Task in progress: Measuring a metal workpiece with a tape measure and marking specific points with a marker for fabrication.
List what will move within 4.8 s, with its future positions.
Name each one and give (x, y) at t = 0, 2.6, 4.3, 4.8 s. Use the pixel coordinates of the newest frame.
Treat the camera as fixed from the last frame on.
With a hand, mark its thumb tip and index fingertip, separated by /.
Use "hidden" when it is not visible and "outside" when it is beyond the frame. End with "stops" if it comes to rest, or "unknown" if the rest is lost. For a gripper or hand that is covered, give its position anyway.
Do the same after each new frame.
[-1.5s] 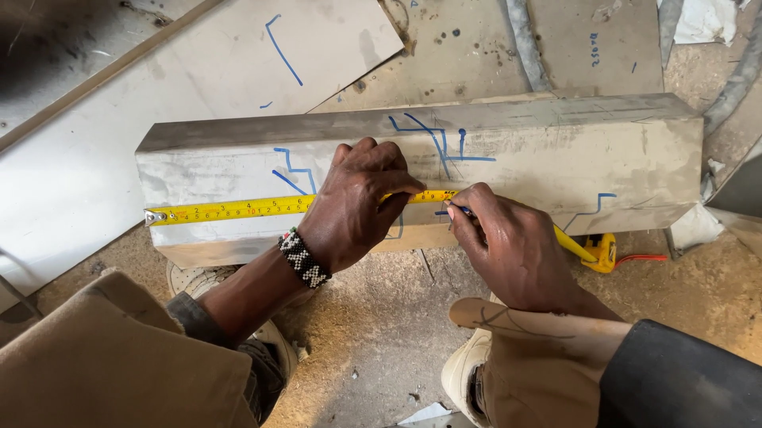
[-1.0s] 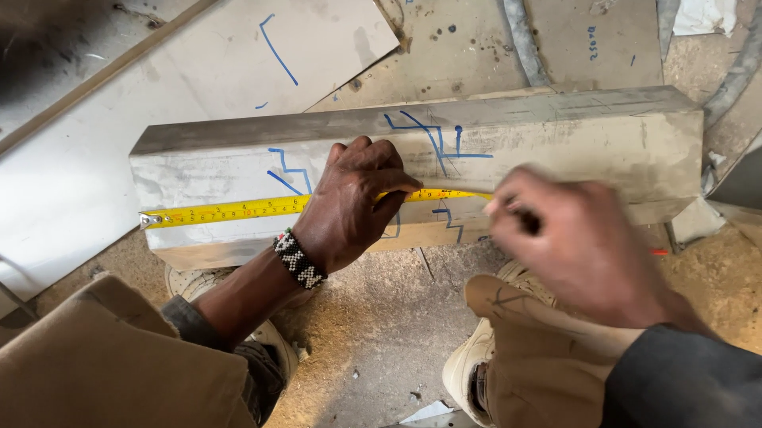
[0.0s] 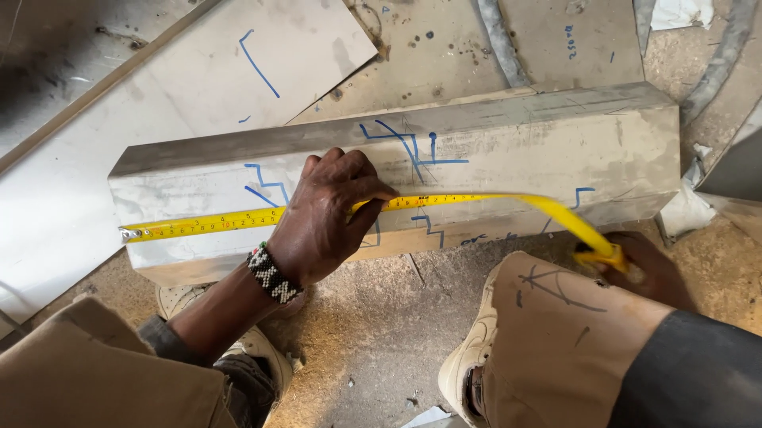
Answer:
yellow tape measure: (407, 202) (418, 101) (383, 65) (393, 90)
bent sheet metal profile with blue markings: (399, 178) (368, 144) (413, 142) (406, 162)
left hand: (387, 199)/(397, 200) outside/(20, 25) (39, 117)/(53, 148) (51, 149)/(60, 161)
right hand: (600, 270)/(598, 243) (610, 23)/(603, 81) unknown

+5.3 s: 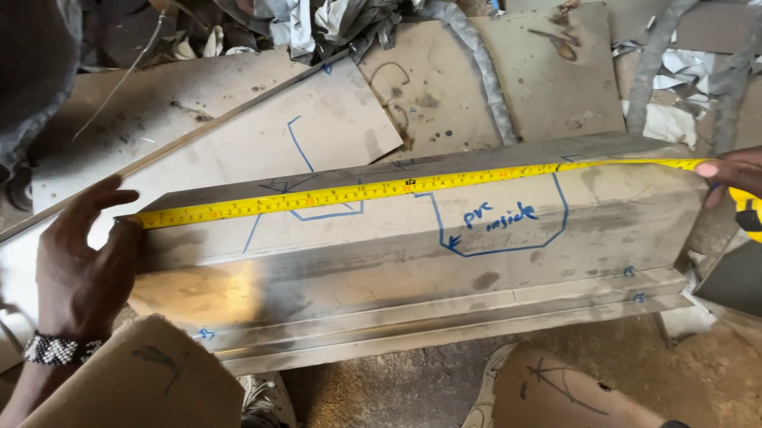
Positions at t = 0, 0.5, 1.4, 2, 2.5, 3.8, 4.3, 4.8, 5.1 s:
yellow tape measure: (412, 185) (411, 181) (410, 201) (410, 197) (411, 190) (385, 195) (381, 196) (402, 192) (407, 185)
small blue marker: hidden (712, 169) (728, 179) hidden hidden (425, 201) (422, 200) (464, 190) hidden
left hand: (125, 226)/(138, 198) (359, 183)/(344, 189) (360, 207)/(367, 199) (363, 201)/(366, 197) (357, 193)/(360, 192) (353, 195)/(357, 194) (353, 195)/(357, 194) (354, 194)/(358, 193) (355, 189)/(357, 189)
right hand: (701, 165)/(707, 197) (698, 155)/(709, 187) (692, 136)/(724, 205) (703, 122)/(697, 171) (700, 126)/(682, 124) (404, 211)/(405, 205) (412, 202)/(405, 204) (455, 200)/(451, 197) (550, 158)/(553, 141)

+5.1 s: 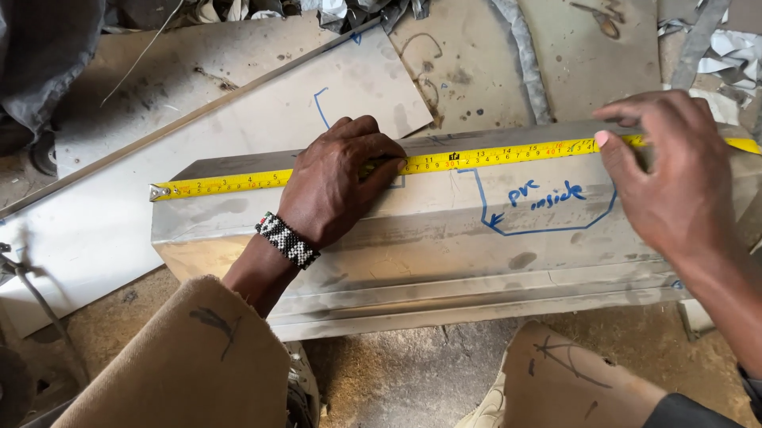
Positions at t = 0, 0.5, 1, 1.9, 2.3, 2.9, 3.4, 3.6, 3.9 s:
yellow tape measure: (452, 159) (448, 142) (456, 152) (449, 151) (448, 152) (429, 158) (435, 158) stops
small blue marker: hidden hidden hidden (624, 136) (537, 159) (471, 158) (484, 160) (475, 163) (483, 167)
left hand: (401, 161)/(400, 162) (386, 140)/(379, 145) (403, 156)/(385, 152) (398, 154)/(382, 151) (396, 155)/(385, 151) (395, 157)/(384, 158) (399, 157)/(387, 159) stops
right hand: (606, 137)/(611, 118) (573, 127)/(571, 117) (592, 131)/(582, 125) (581, 131)/(575, 123) (523, 166)/(506, 153) (457, 165)/(461, 167) (464, 174)/(466, 168) (458, 166)/(463, 168) (465, 177)/(465, 181)

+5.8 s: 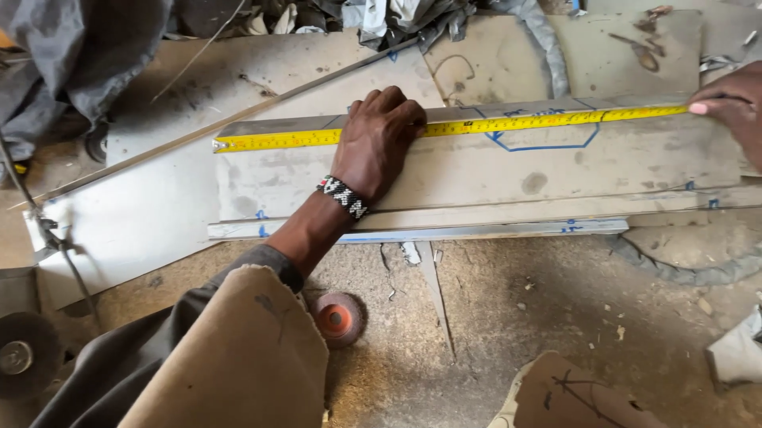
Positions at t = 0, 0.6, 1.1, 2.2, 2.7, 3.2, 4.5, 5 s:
yellow tape measure: (467, 126) (460, 125) (449, 125) (449, 126) (461, 126) (459, 128) (462, 163) (460, 171)
bent sheet metal profile with blue markings: (474, 170) (456, 166) stops
small blue marker: hidden (498, 135) (486, 135) (486, 133) hidden hidden (589, 145) (505, 174)
left hand: (418, 121)/(418, 127) (417, 123)/(415, 124) (418, 121)/(414, 127) (420, 121)/(415, 126) (420, 124)/(417, 128) (418, 123)/(416, 128) (408, 155)/(409, 164) (419, 171)/(415, 178)
right hand: (690, 105)/(691, 105) (483, 140)/(485, 139) (465, 139)/(476, 139) (469, 133)/(471, 138) (504, 130)/(503, 132) (564, 126)/(567, 119) (567, 157)/(562, 148) (501, 182)/(491, 160)

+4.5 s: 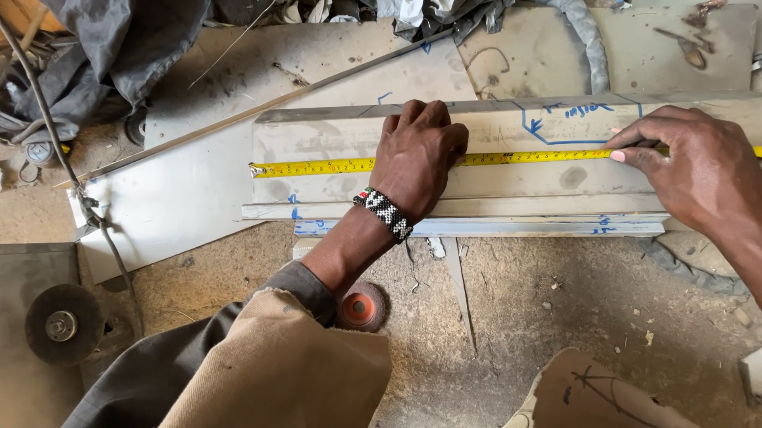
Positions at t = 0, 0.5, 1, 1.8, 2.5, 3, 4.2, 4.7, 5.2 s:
yellow tape measure: (506, 158) (505, 167) (491, 167) (492, 169) (489, 168) (502, 168) (501, 177) (503, 182) (510, 191)
small blue marker: (643, 144) (556, 171) (531, 175) (529, 180) (530, 171) (568, 151) (567, 162) (568, 169) (571, 169)
left hand: (452, 148)/(453, 157) (461, 165)/(457, 172) (461, 166)/(464, 165) (462, 170)/(463, 166) (463, 170)/(461, 167) (457, 164)/(461, 168) (431, 189)/(456, 176) (453, 178)/(459, 183) (455, 188)/(467, 191)
right hand: (617, 156)/(612, 146) (552, 179)/(542, 156) (519, 181)/(519, 173) (513, 180)/(515, 182) (514, 172)/(514, 168) (561, 155)/(566, 148) (550, 174)/(550, 163) (548, 178)/(547, 173) (551, 189)/(551, 176)

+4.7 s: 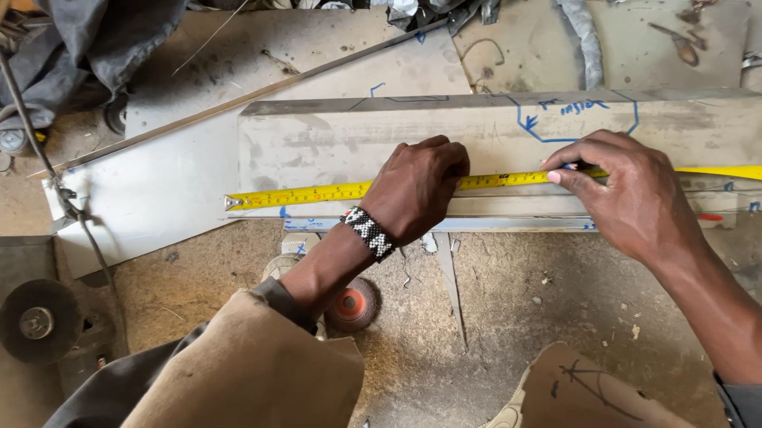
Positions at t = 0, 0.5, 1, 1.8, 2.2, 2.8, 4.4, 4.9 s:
yellow tape measure: (502, 180) (509, 188) (508, 191) (496, 192) (494, 192) (494, 193) (506, 183) (550, 150)
bent sheet metal profile with blue markings: (500, 152) (500, 152) (500, 152) (500, 152) (500, 152) (500, 152) (500, 152) (515, 138)
small blue marker: (569, 166) (573, 167) (556, 185) (535, 201) (535, 202) (535, 197) hidden hidden
left hand: (451, 175)/(457, 180) (453, 185)/(465, 188) (471, 190)/(473, 193) (468, 190)/(471, 195) (470, 190)/(470, 195) (470, 191)/(470, 196) (482, 181)/(483, 184) (515, 133)/(509, 148)
right hand: (548, 176)/(547, 171) (551, 188)/(551, 174) (550, 203)/(541, 175) (523, 204)/(520, 202) (521, 203)/(523, 203) (521, 202)/(516, 198) (693, 199)/(722, 170) unknown

